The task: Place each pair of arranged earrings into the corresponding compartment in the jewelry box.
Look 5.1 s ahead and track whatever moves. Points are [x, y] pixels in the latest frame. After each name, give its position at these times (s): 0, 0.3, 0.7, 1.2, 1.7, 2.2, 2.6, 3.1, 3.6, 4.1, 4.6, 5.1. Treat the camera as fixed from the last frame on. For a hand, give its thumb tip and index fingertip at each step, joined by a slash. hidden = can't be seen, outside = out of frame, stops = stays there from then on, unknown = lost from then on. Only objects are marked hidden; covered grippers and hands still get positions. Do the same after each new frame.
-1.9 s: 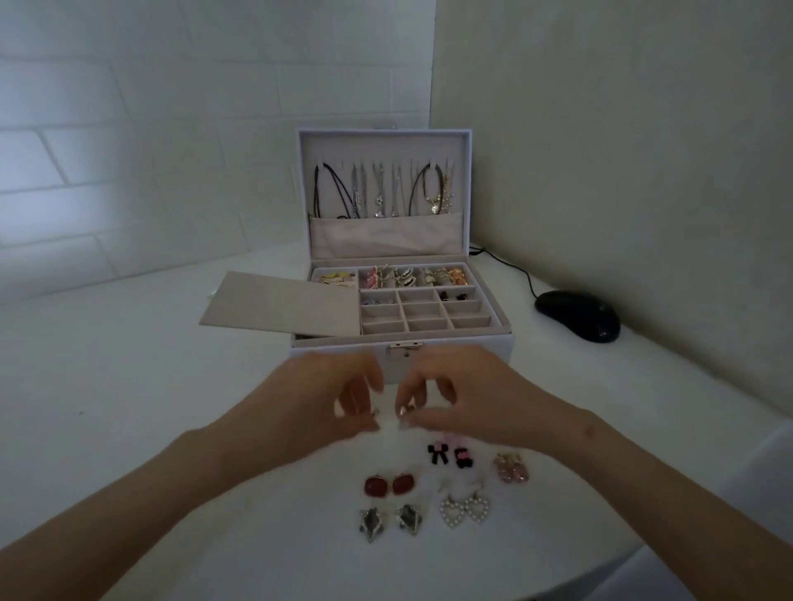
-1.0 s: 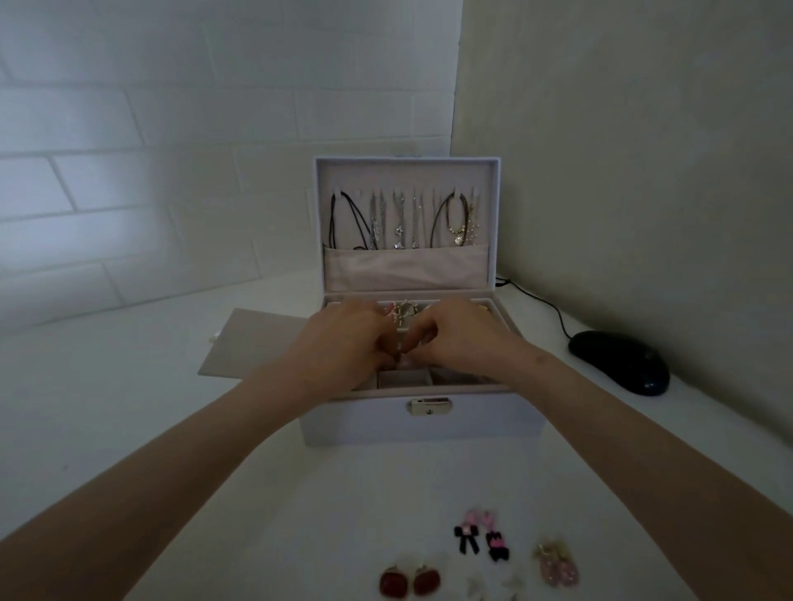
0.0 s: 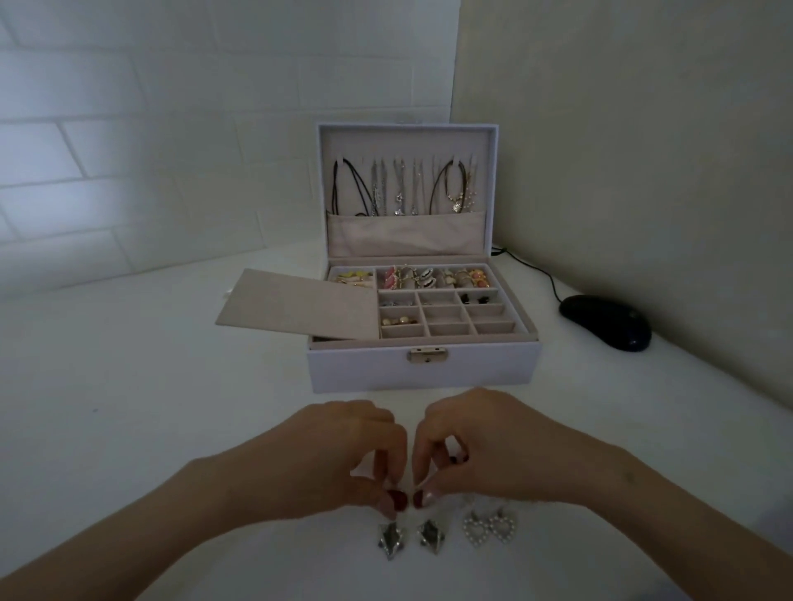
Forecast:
red square earring: [396, 499] [399, 497] [395, 481] hidden hidden hidden [436, 319] stops
red square earring: [420, 498] [419, 497] [420, 479] [463, 301] [460, 307] [457, 313] stops
pink and black bow earring: [460, 465] [460, 465] [460, 465] [460, 465] [460, 465] [460, 465] [460, 466] [467, 453] [495, 298] [480, 314] stops
pink and black bear earring: [486, 470] [486, 470] [486, 470] [486, 470] [486, 470] [486, 470] [487, 470] [485, 447] [511, 298] [497, 312] stops
left hand: [414, 512]/[406, 478] [417, 512]/[408, 476] [406, 500]/[400, 472] [446, 298]/[432, 291] [441, 303]/[435, 299] [461, 293]/[448, 291] [485, 435]/[476, 414] [485, 428]/[477, 415] [505, 285]/[488, 285] [488, 301]/[474, 302] [494, 302]/[481, 299] [481, 285]/[491, 288]
right hand: [410, 495]/[407, 476] [408, 507]/[405, 485] [413, 483]/[412, 470] [456, 307]/[466, 302] [446, 312]/[449, 305] [461, 329]/[467, 323] [464, 449]/[457, 434] [476, 429]/[474, 425] [508, 284]/[514, 284] [491, 305]/[497, 302] [496, 306]/[496, 301] [500, 296]/[495, 298]

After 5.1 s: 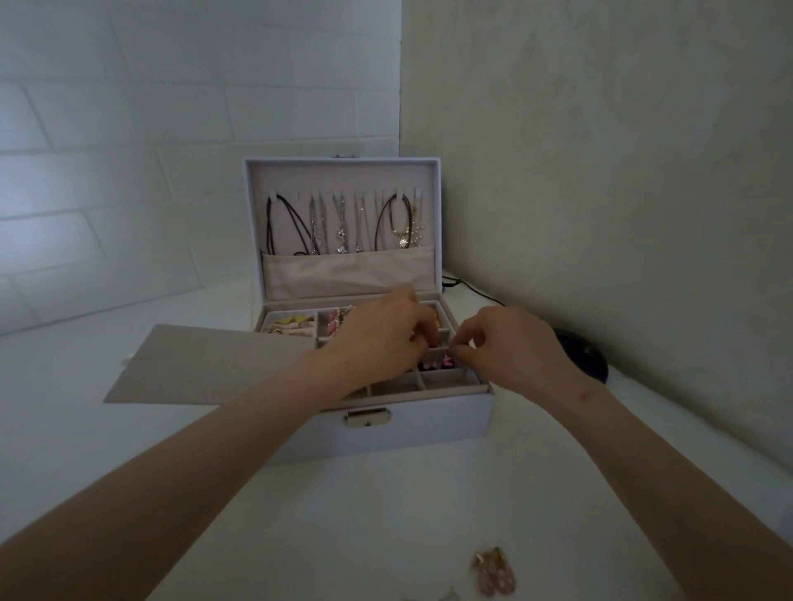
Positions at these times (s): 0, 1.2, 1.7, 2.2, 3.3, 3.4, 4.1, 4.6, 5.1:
pink and gold drop earring: [484, 573] [486, 575] [479, 536] [432, 362] [430, 382] stops
pink and gold drop earring: [503, 571] [503, 575] [497, 541] [466, 359] [448, 381] stops
pearl heart earring: outside outside outside hidden hidden hidden outside [428, 464] [390, 380]
pearl heart earring: outside outside outside hidden hidden hidden outside [448, 460] [413, 365]
left hand: [427, 329]/[439, 330] [506, 561]/[487, 530] [496, 525]/[485, 500] [444, 356]/[437, 347] [438, 367]/[427, 361] [445, 409]/[425, 399] outside/[444, 590] [432, 448]/[433, 450] [393, 368]/[394, 367]
right hand: [449, 339]/[445, 340] [488, 557]/[497, 561] [486, 541]/[485, 536] [463, 357]/[457, 346] [464, 376]/[469, 363] [458, 432]/[472, 419] [444, 592]/[453, 591] [443, 450]/[445, 449] [409, 353]/[409, 344]

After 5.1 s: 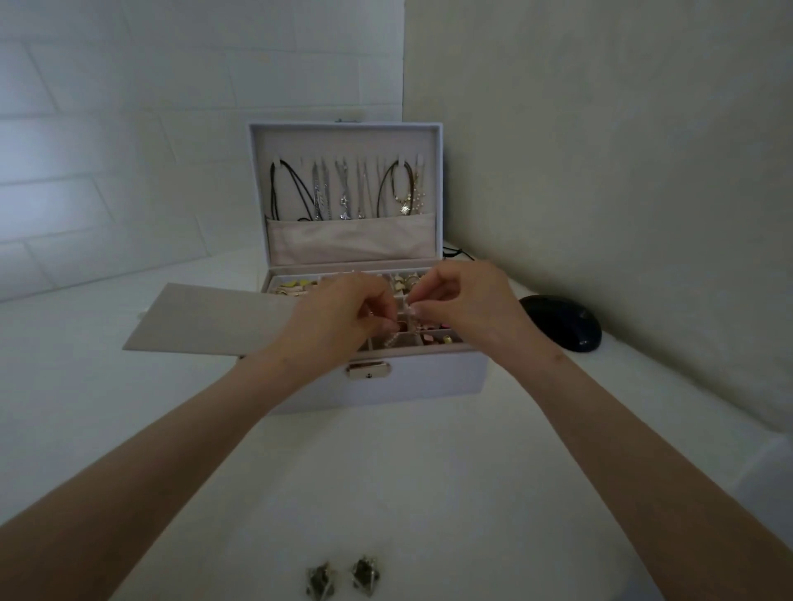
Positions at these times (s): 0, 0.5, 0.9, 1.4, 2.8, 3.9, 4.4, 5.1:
pearl heart earring: [413, 323] [407, 331] [410, 331] [395, 344] hidden hidden hidden hidden
dark diamond-shaped earring: [364, 574] [364, 574] [364, 574] [364, 574] [373, 507] hidden hidden [355, 347]
beige inner cover flap: [217, 320] [217, 320] [217, 320] [217, 320] [217, 320] [217, 320] [217, 320] [235, 315]
left hand: [393, 326]/[394, 324] [384, 335]/[390, 331] [377, 314]/[376, 314] [364, 299]/[360, 304] [329, 485]/[313, 472] [340, 341]/[347, 336] [337, 332]/[335, 330] [250, 423]/[220, 387]
right hand: [408, 311]/[409, 302] [399, 315]/[402, 306] [395, 316]/[398, 308] [391, 338]/[386, 335] [360, 523]/[353, 502] [348, 349]/[342, 336] [358, 330]/[352, 331] [475, 317]/[466, 309]

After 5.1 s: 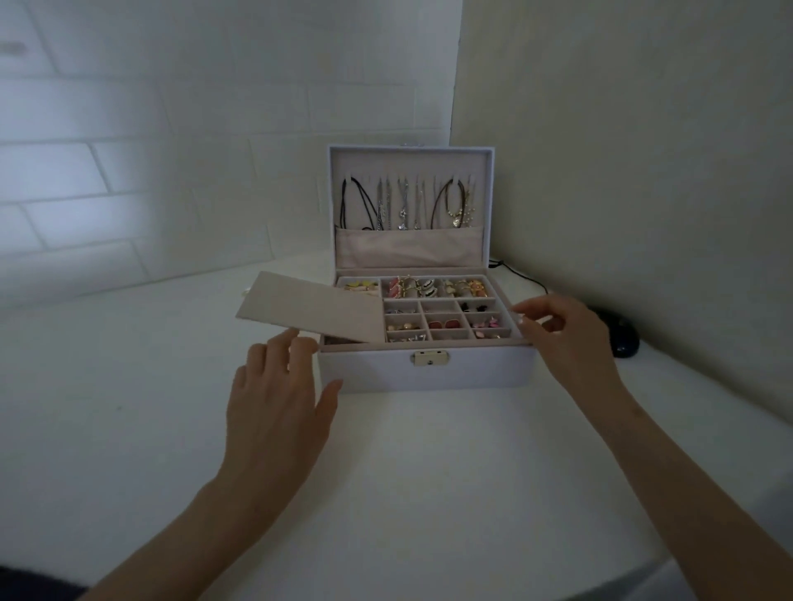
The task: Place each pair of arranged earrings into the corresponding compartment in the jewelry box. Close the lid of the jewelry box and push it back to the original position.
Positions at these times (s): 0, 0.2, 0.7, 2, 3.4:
beige inner cover flap: [315, 307] [329, 283] [452, 321] [447, 322] hidden
lavender jewelry box with lid: [416, 278] [416, 278] [416, 278] [416, 278] [412, 313]
left hand: [328, 398]/[307, 364] [362, 394]/[357, 345] [403, 358]/[401, 340] [311, 187]/[347, 210] [332, 305]/[330, 309]
right hand: [523, 318]/[515, 310] [538, 317]/[527, 301] [524, 314]/[509, 311] [533, 157]/[488, 187] [498, 296]/[493, 293]

